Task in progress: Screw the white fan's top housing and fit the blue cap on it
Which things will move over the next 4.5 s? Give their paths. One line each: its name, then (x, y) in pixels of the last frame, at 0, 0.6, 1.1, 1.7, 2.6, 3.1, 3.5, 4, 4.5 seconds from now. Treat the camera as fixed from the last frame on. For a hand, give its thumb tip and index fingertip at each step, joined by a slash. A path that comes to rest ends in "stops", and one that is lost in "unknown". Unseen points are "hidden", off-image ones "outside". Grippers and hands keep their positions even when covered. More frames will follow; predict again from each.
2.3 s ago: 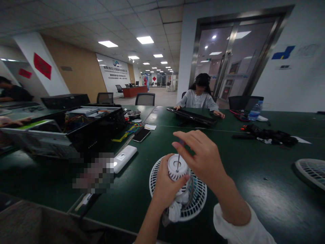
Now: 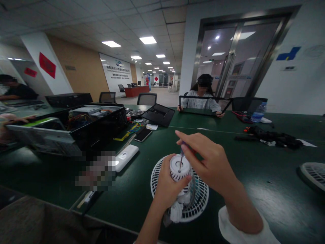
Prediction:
small purple-handled screwdriver: (182, 155) (184, 155) (187, 155) (186, 155) (186, 156) (188, 156) (190, 156) (192, 156) (189, 155)
right hand: (184, 146)/(174, 134) (177, 148)/(175, 134) (183, 148)/(174, 137) (181, 149)/(175, 141) (184, 147)/(175, 139) (185, 148)/(174, 139) (184, 148)/(175, 140) (184, 147)/(177, 141) (179, 148)/(177, 139)

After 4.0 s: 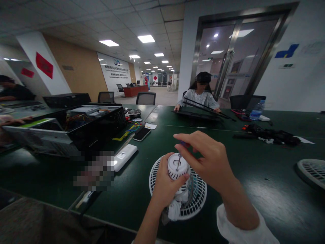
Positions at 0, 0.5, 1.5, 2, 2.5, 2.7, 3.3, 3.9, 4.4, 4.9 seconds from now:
small purple-handled screwdriver: (181, 153) (179, 152) (181, 154) (183, 154) (211, 137) (204, 159) (205, 158) (205, 158) (205, 158) hidden
round blue cap: hidden hidden (217, 187) (217, 187) (217, 187) (217, 187) (228, 190) hidden hidden hidden
right hand: (180, 145)/(173, 140) (175, 146)/(174, 138) (183, 140)/(181, 138) (183, 140)/(180, 137) (211, 138)/(213, 139) (205, 159)/(206, 161) (220, 183)/(217, 173) (192, 160)/(190, 161) (181, 173)/(168, 163) (180, 175)/(166, 172)

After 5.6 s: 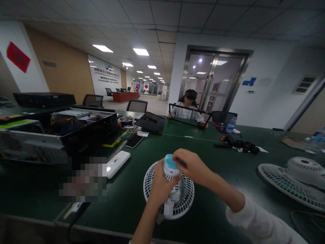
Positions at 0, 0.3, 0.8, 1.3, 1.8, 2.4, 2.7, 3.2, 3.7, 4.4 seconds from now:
right hand: (176, 164)/(171, 162) (174, 163)/(169, 164) (172, 166)/(167, 165) (169, 159)/(165, 155) (169, 160)/(168, 160) (173, 168)/(171, 163) (169, 160)/(167, 156) (179, 167)/(168, 164) (170, 165)/(168, 162) (175, 168)/(168, 164)

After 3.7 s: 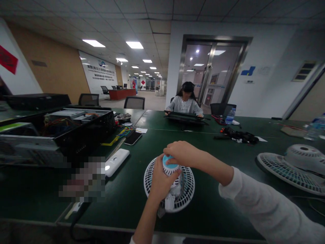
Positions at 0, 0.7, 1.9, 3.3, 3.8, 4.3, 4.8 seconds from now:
right hand: (168, 160)/(167, 157) (174, 163)/(167, 160) (171, 160)/(170, 159) (168, 156)/(164, 152) (176, 162)/(167, 159) (164, 155)/(168, 156) (177, 160)/(167, 160)

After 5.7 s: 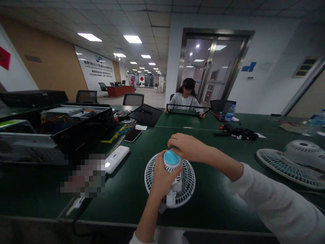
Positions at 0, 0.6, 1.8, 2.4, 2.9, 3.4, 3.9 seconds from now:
right hand: (171, 149)/(169, 149) (171, 158)/(170, 155) (176, 159)/(168, 156) (175, 159)/(172, 157) (174, 158)/(173, 156) (169, 156)/(171, 155) (170, 152)/(173, 153)

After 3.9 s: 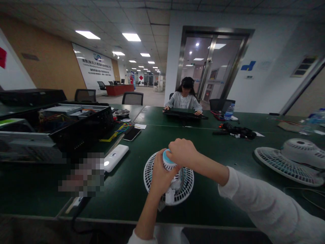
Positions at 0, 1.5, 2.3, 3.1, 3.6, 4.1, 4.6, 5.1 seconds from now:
white desk fan: (170, 176) (218, 154) (244, 142) (163, 173) (166, 171) (162, 176) stops
round blue cap: (169, 157) (244, 150) (249, 170) (211, 172) stops
left hand: (177, 164)/(168, 150) (209, 153)/(201, 149) (241, 152)/(249, 153) (150, 170)/(148, 168) (158, 163)/(151, 150) (169, 167)/(159, 149) stops
right hand: (168, 151)/(172, 151) (241, 147)/(240, 151) (244, 166)/(241, 164) (218, 166)/(218, 161) (227, 169)/(227, 165) (212, 158)/(209, 157) (166, 160)/(162, 163) (164, 161)/(163, 168)

